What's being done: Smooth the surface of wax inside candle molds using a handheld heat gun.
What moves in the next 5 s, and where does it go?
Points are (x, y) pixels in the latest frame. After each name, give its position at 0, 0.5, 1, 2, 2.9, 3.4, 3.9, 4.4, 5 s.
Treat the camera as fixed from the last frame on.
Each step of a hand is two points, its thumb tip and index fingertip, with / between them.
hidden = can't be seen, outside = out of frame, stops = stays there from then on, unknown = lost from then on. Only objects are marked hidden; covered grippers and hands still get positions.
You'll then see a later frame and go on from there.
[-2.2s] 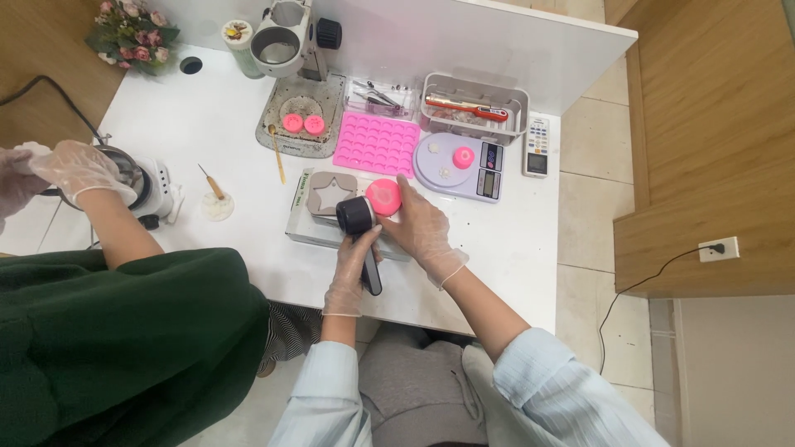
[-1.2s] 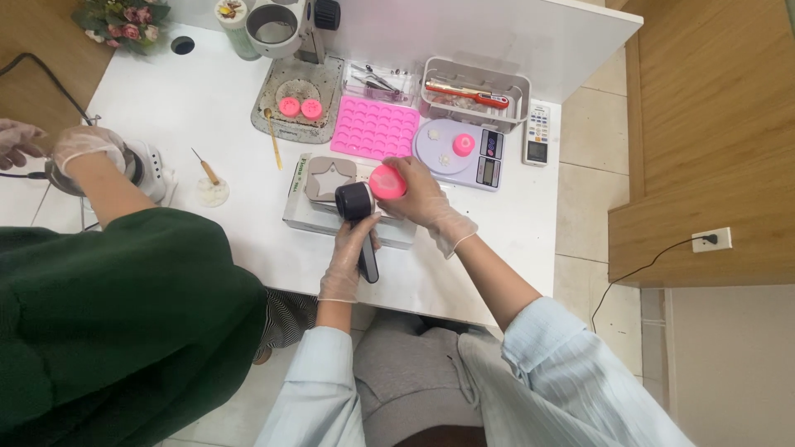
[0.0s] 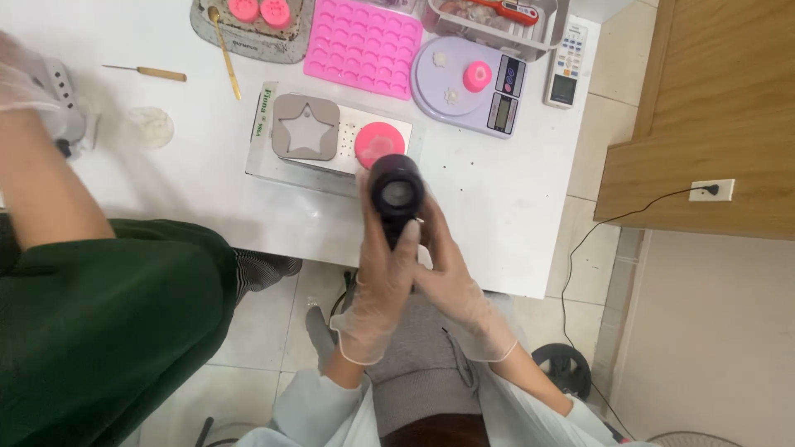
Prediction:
black handheld heat gun: (396, 201) (450, 199) (441, 163) (435, 169) (433, 165) (433, 167) (434, 166) (435, 166) (472, 156)
large round pink mold: (379, 145) (379, 145) (378, 148) (380, 150) (385, 154) (386, 158) (387, 158) (390, 157) (388, 141)
left hand: (412, 222)/(373, 175) (374, 189)/(347, 162) (369, 156)/(355, 142) (360, 154)/(356, 140) (368, 155)/(358, 139) (368, 157)/(359, 143) (369, 158)/(360, 142) (375, 165)/(364, 144) (241, 104)/(218, 107)
right hand: (400, 253)/(418, 191) (423, 217)/(420, 187) (414, 180)/(417, 181) (411, 186)/(414, 186) (408, 180)/(409, 183) (404, 181)/(406, 185) (407, 180)/(411, 187) (410, 180)/(412, 186) (456, 152)/(450, 141)

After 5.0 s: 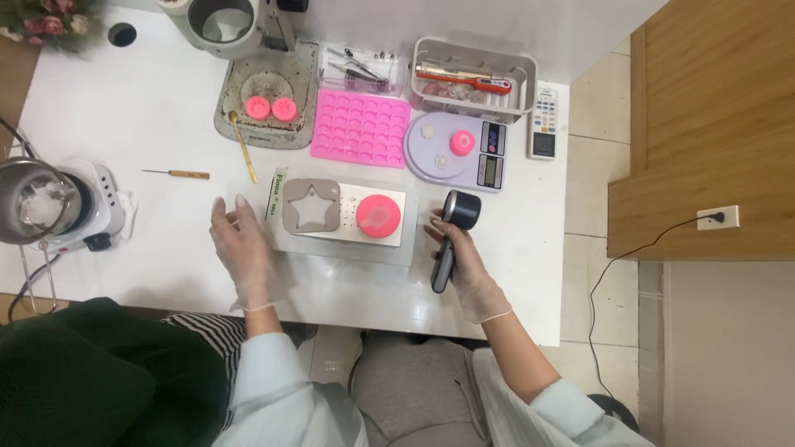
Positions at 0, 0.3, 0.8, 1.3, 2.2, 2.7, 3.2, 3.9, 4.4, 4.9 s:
black handheld heat gun: (456, 223) (444, 223) (438, 222) (479, 240) (553, 246) (610, 256) (584, 268) (568, 264) (558, 260) (552, 253)
large round pink mold: (378, 216) (378, 216) (364, 218) (413, 240) (500, 234) (545, 257) (545, 257) (526, 245) (531, 246) (536, 245)
flat Fiona box with white perforated top: (343, 219) (344, 221) (338, 223) (381, 240) (457, 243) (487, 268) stops
gray star mold: (312, 206) (312, 206) (308, 209) (356, 233) (442, 227) (470, 237) stops
left hand: (241, 202)/(222, 203) (253, 191)/(265, 203) (258, 187)/(263, 206) (297, 207)/(305, 232) (376, 207)/(384, 223) (489, 232)/(452, 195) (549, 263)/(530, 214) (525, 249)/(504, 206) (526, 255)/(511, 208) (527, 256)/(515, 210)
right hand: (440, 223)/(434, 211) (428, 222)/(420, 211) (424, 219)/(415, 213) (465, 236)/(456, 231) (543, 237)/(532, 237) (608, 247)/(585, 246) (608, 255)/(561, 264) (595, 251)/(548, 265) (579, 245)/(540, 265) (573, 238)/(533, 258)

